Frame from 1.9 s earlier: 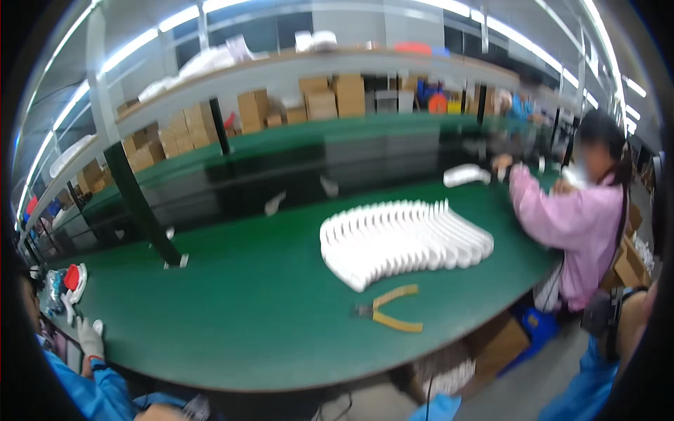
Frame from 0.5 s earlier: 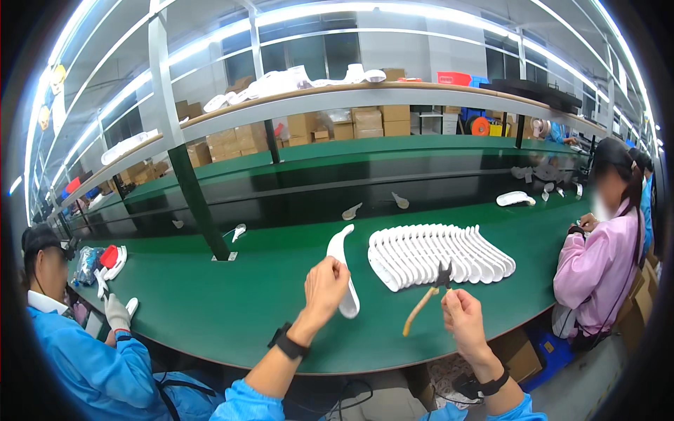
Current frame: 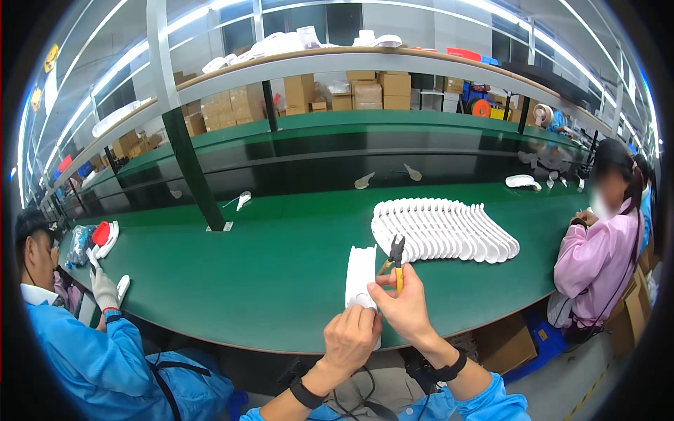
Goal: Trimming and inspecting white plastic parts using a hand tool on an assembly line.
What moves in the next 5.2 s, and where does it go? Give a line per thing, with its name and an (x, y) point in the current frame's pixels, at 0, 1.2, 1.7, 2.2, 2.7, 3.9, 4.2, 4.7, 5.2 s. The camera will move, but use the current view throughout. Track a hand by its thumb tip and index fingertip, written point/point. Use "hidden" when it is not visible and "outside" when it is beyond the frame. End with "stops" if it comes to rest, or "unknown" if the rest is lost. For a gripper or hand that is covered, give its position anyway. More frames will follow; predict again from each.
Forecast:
yellow-handled cutting pliers: (395, 263) (382, 299) (338, 321) (326, 324) (327, 328) (361, 326) (362, 331) (380, 323) (373, 326)
curved white plastic shell: (361, 286) (351, 348) (359, 350) (362, 351) (365, 349) stops
left hand: (375, 321)/(371, 321) (335, 354)/(369, 358) (345, 352)/(373, 360) (351, 352)/(374, 364) (355, 355)/(375, 367) (350, 349)/(382, 355) (354, 349)/(384, 360) stops
right hand: (377, 281)/(393, 279) (396, 300)/(391, 309) (354, 322)/(356, 329) (357, 322)/(362, 333) (361, 327)/(369, 340) (373, 320)/(376, 331) (383, 332)/(385, 343) (403, 320)/(401, 331) (392, 328)/(392, 338)

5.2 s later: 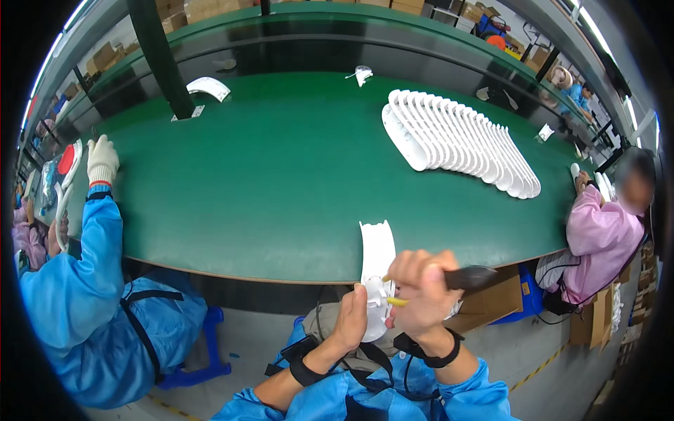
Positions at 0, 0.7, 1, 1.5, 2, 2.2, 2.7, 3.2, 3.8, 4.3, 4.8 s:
yellow-handled cutting pliers: (440, 280) (414, 277) (414, 275) (469, 275) (451, 297) (408, 307) (451, 209) (412, 220) (443, 240) (435, 257) (417, 260)
curved white plastic shell: (377, 279) (377, 280) (378, 280) (388, 267) (390, 261) (314, 299) (419, 293) (374, 284) stops
left hand: (354, 283)/(385, 294) (360, 283)/(383, 298) (363, 285)/(379, 301) (383, 293)/(387, 297) (400, 317)/(387, 293) (339, 341)/(364, 268) (345, 305)/(361, 282) (350, 280)/(400, 295) (350, 283)/(389, 296) (350, 284)/(389, 296) (350, 284)/(384, 293)
right hand: (433, 268)/(426, 279) (419, 267)/(415, 282) (397, 263)/(402, 274) (470, 256)/(461, 273) (442, 291)/(437, 295) (396, 310)/(380, 306) (433, 226)/(431, 238) (396, 224)/(399, 224) (434, 226)/(425, 244) (419, 240)/(414, 260) (403, 253)/(403, 266)

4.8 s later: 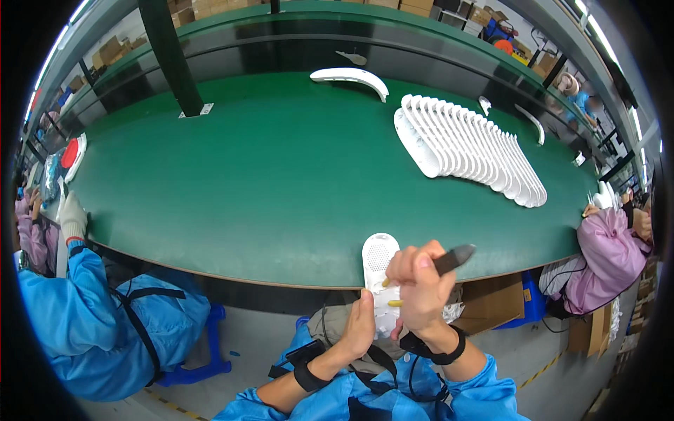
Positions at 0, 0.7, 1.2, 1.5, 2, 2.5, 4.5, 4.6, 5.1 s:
yellow-handled cutting pliers: (432, 269) (445, 288) (429, 274) (403, 262) (354, 210) (400, 252) (442, 266) (438, 276) (481, 300)
curved white plastic shell: (381, 285) (380, 283) (378, 289) (372, 292) (376, 316) (374, 302) (393, 64) stops
curved white plastic shell: (416, 145) (416, 145) (416, 145) (416, 145) (416, 145) (416, 145) (401, 226) (395, 236) (374, 295)
left hand: (360, 290)/(393, 300) (363, 288)/(396, 295) (362, 282)/(400, 289) (361, 281)/(397, 301) (363, 280)/(399, 306) (363, 280)/(396, 296) (384, 214)/(392, 205) (378, 225)/(394, 216) (357, 289)/(401, 295)
right hand: (419, 262)/(417, 275) (430, 273)/(427, 286) (413, 266)/(413, 277) (381, 255)/(381, 267) (345, 209)/(352, 220) (379, 247)/(381, 261) (422, 258)/(428, 263) (418, 270)/(422, 274) (468, 287)/(462, 300)

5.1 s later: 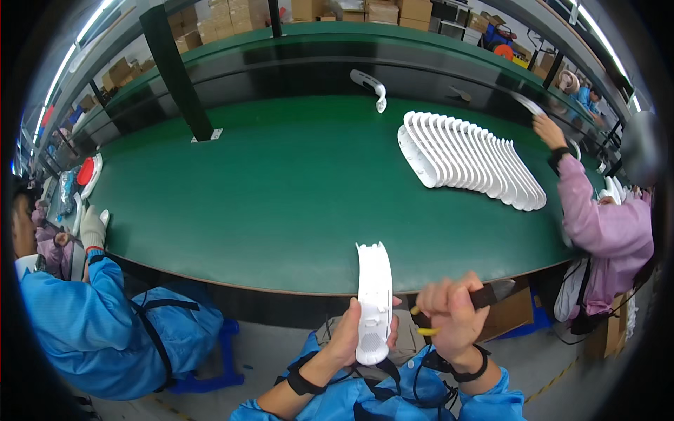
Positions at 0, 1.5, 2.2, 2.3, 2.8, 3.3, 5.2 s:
yellow-handled cutting pliers: (465, 302) (395, 301) (402, 309) (403, 304) (403, 314) (441, 289) (415, 298)
curved white plastic shell: (374, 303) (377, 292) (379, 291) (379, 292) (381, 290) (379, 294) (376, 295)
right hand: (452, 289)/(448, 302) (380, 289)/(390, 297) (384, 295)/(395, 300) (390, 294)/(397, 301) (389, 301)/(395, 305) (428, 273)/(429, 288) (403, 289)/(410, 298)

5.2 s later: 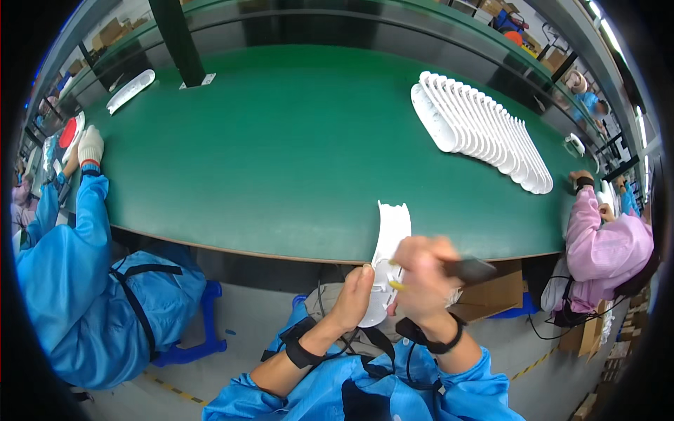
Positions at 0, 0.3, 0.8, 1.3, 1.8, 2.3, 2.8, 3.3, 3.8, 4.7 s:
yellow-handled cutting pliers: (440, 270) (425, 266) (476, 273) (468, 275) (446, 208) (457, 241) (442, 238) (430, 248) (472, 239) (451, 272)
curved white plastic shell: (386, 263) (387, 263) (392, 266) (370, 282) (387, 273) (380, 263) (382, 263) (381, 261) (385, 260) (387, 259)
left hand: (370, 263)/(393, 278) (368, 264)/(389, 274) (374, 266)/(399, 280) (301, 267)/(386, 252) (365, 262)/(412, 278) (358, 261)/(396, 274) (357, 261)/(396, 277) (359, 264)/(391, 270) (365, 264)/(396, 280) (365, 265)/(390, 272)
right hand: (429, 259)/(431, 270) (409, 254)/(416, 265) (461, 264)/(458, 277) (452, 269)/(440, 278) (434, 209)/(439, 206) (453, 221)/(446, 243) (434, 218)/(431, 241) (419, 226)/(423, 247) (446, 225)/(446, 245) (433, 256)/(433, 270)

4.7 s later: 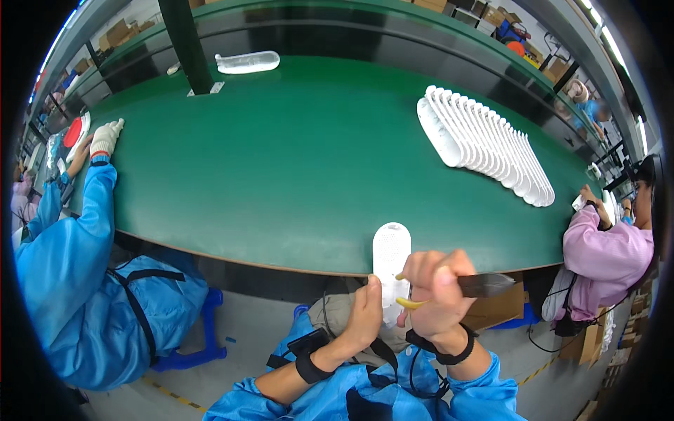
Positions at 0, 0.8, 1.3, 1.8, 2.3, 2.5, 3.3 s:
yellow-handled cutting pliers: (455, 286) (405, 232) (425, 226) (408, 242) (409, 231) (441, 226) (489, 237)
curved white plastic shell: (392, 272) (384, 293) (385, 283) (384, 287) (383, 289) (388, 280) (386, 116)
left hand: (370, 278)/(394, 284) (369, 267)/(401, 284) (368, 261)/(405, 287) (373, 265)/(402, 289) (370, 264)/(400, 286) (373, 265)/(401, 289) (380, 81)/(399, 92)
right hand: (439, 271)/(438, 284) (384, 226)/(387, 244) (407, 215)/(415, 237) (383, 236)/(391, 254) (385, 228)/(393, 247) (429, 215)/(433, 235) (477, 234)/(490, 215)

